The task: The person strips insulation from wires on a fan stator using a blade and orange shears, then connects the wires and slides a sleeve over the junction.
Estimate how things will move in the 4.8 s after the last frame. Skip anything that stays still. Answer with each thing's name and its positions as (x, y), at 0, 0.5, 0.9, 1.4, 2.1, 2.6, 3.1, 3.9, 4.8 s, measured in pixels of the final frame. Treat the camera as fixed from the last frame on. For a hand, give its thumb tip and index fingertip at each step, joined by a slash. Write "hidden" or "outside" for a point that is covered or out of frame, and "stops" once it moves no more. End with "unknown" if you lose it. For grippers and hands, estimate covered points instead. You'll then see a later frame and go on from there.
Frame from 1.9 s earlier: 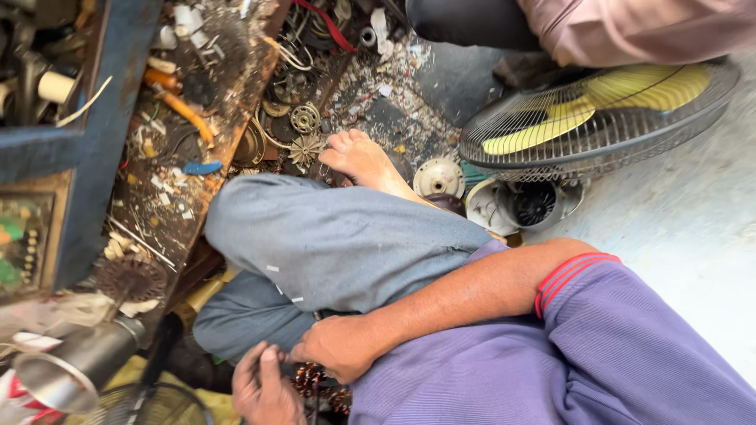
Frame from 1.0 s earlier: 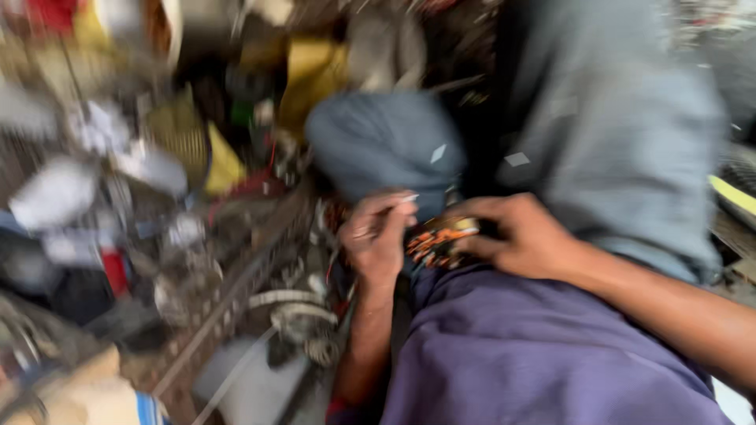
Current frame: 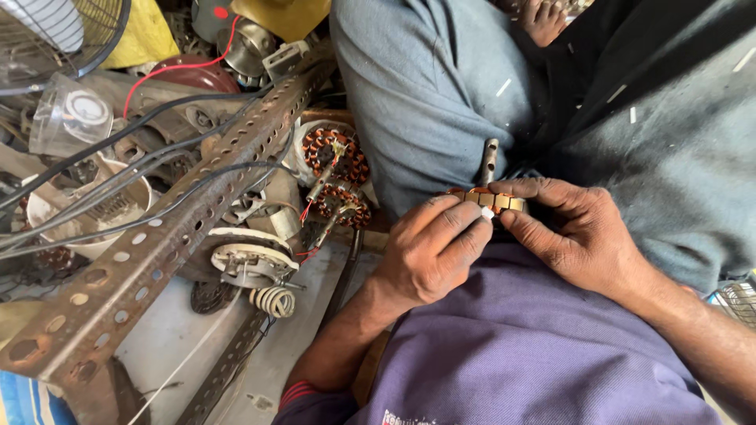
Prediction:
copper-wound fan stator with shaft: (484, 203) (484, 199) (481, 196) (484, 196) (476, 224) stops
small white insulation piece: (487, 213) (490, 208) (490, 205) (489, 204) (505, 172) (491, 166) (494, 168) (500, 175) (497, 184)
left hand: (482, 230)/(488, 217) (483, 230)/(490, 210) (494, 235)/(492, 211) (487, 230)/(492, 208) (500, 168)/(499, 165) (490, 161)/(485, 158) (492, 162)/(485, 161) (497, 174)/(494, 170) (497, 183)/(493, 178)
right hand: (509, 216)/(494, 191) (504, 215)/(495, 189) (500, 213)/(493, 185) (499, 213)/(491, 185) (518, 248)/(512, 216) (575, 215)/(581, 162) (576, 205)/(576, 169) (659, 295)/(654, 273) (616, 151)/(622, 127)

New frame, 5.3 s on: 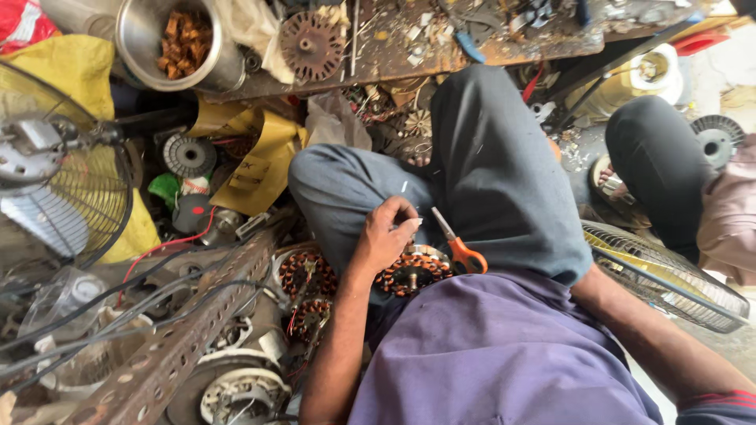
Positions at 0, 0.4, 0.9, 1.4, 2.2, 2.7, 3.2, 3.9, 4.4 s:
dark green-handled screwdriver: hidden hidden hidden hidden (668, 217) (697, 168) (749, 168) outside hidden
left hand: (415, 221)/(411, 219) (415, 216)/(413, 215) (416, 213)/(412, 212) (417, 212)/(415, 210) (412, 207)/(411, 205) (412, 209)/(409, 208) (412, 209)/(410, 208) (408, 210)/(407, 208) (402, 205)/(401, 204)
right hand: (511, 228)/(502, 212) (520, 256)/(501, 241) (501, 269)/(478, 262) (551, 282)/(537, 248) (673, 203)/(671, 187) (697, 157)/(716, 139) (749, 158)/outside outside (713, 162)/(730, 142)

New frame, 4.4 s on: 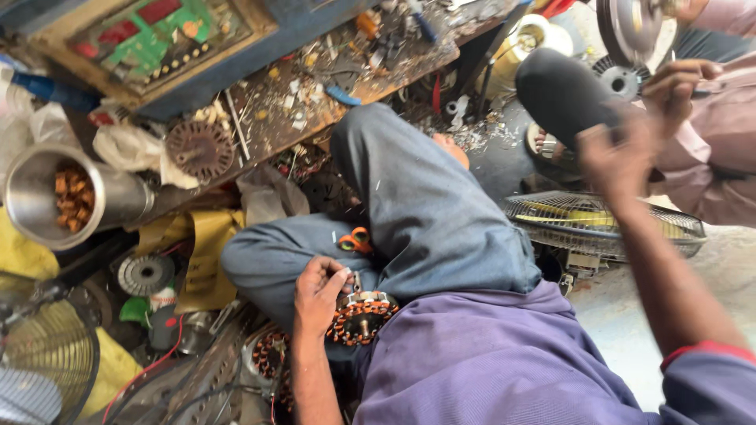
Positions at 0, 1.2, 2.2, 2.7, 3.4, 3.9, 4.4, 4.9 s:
copper-wound fan stator with shaft: (361, 318) (358, 306) (355, 293) (349, 306) stops
left hand: (344, 270)/(342, 270) (341, 319)/(341, 313) (337, 316)/(327, 308) (330, 323)/(327, 313) (341, 325)/(336, 311) stops
right hand: (603, 131)/(607, 110) (355, 314)/(337, 288) (356, 297)/(344, 288) (355, 311)/(339, 302) (347, 317)/(335, 304) stops

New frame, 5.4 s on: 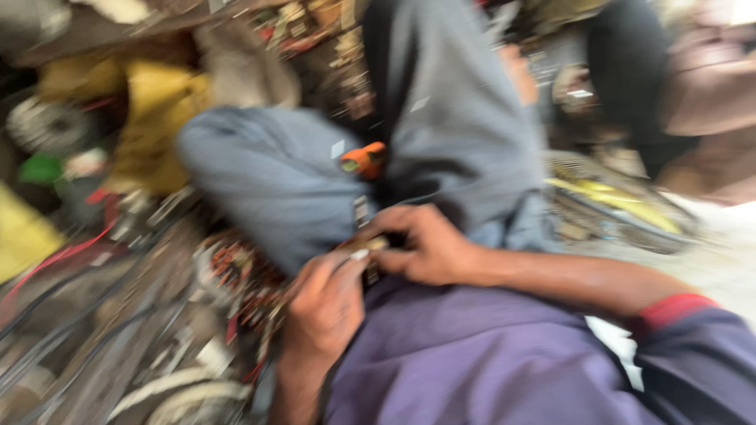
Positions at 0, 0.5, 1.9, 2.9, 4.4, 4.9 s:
copper-wound fan stator with shaft: (366, 247) (371, 237) (353, 244) (362, 230) (370, 254) (370, 252)
small white insulation piece: (359, 255) (367, 247) (359, 247) (368, 230) hidden hidden
left hand: (356, 263)/(361, 249) (367, 261)/(365, 247) (358, 250)/(347, 242) (353, 251)/(363, 230) (337, 254)/(343, 237) (353, 260)/(355, 250)
right hand: (378, 258)/(359, 237) (387, 246)/(374, 231) (371, 249)/(363, 227) (383, 236)/(365, 215) (372, 246)/(363, 225) (374, 255)/(372, 239)

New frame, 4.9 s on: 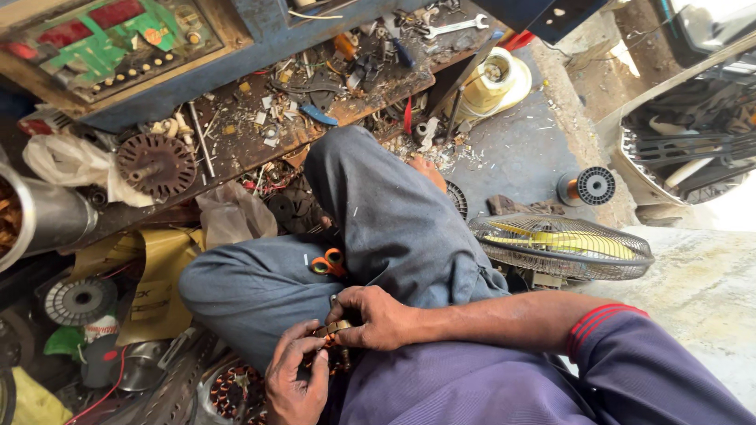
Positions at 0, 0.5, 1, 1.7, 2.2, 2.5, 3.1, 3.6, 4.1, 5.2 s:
copper-wound fan stator with shaft: (332, 338) (338, 340) (338, 351) (344, 352) stops
orange-handled scissors: (328, 264) (328, 264) (328, 264) (328, 264) (328, 264) (328, 264) (315, 270) hidden hidden (358, 295)
small white insulation piece: hidden hidden hidden hidden hidden (330, 301) (315, 305) (320, 311) hidden (315, 305)
left hand: (322, 349)/(321, 339) (326, 353)/(314, 341) (335, 354)/(306, 314) (369, 308)/(346, 288) (367, 311)/(344, 287) (341, 303)/(331, 282) (323, 306)/(319, 299) (327, 311)/(324, 303) (334, 318)/(332, 311) (309, 306)/(305, 299)
right hand: (337, 339)/(335, 326) (347, 352)/(335, 340) (341, 365)/(336, 357) (307, 123)/(298, 102) (328, 89)/(302, 75) (338, 289)/(337, 299) (330, 296)/(326, 283) (330, 291)/(325, 276) (340, 298)/(340, 291) (370, 318)/(334, 291)

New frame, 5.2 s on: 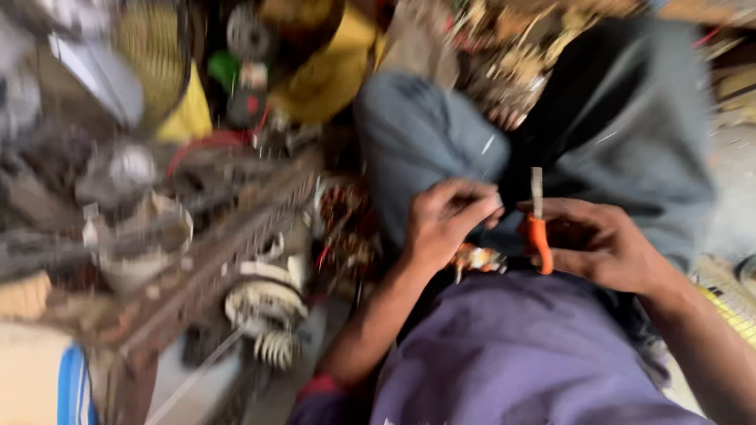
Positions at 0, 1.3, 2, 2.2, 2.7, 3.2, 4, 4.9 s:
orange-handled scissors: (537, 229) (520, 237) (509, 237) (511, 237) (519, 236) (522, 240) (525, 239) (598, 279)
small white insulation piece: (497, 208) (497, 191) (499, 195) (497, 196) (505, 201) (510, 204) (514, 206) hidden
left hand: (491, 204)/(492, 195) (490, 193)/(489, 184) (491, 193)/(478, 183) (490, 195)/(477, 185) (497, 198)/(483, 185) (501, 202)/(487, 189) (505, 204)/(493, 192) (506, 215)/(507, 205)
right hand: (539, 258)/(519, 208) (517, 268)/(508, 211) (508, 261)/(496, 218) (510, 263)/(497, 221) (519, 266)/(510, 218) (522, 270)/(507, 221) (520, 272)/(512, 221) (609, 282)/(607, 272)

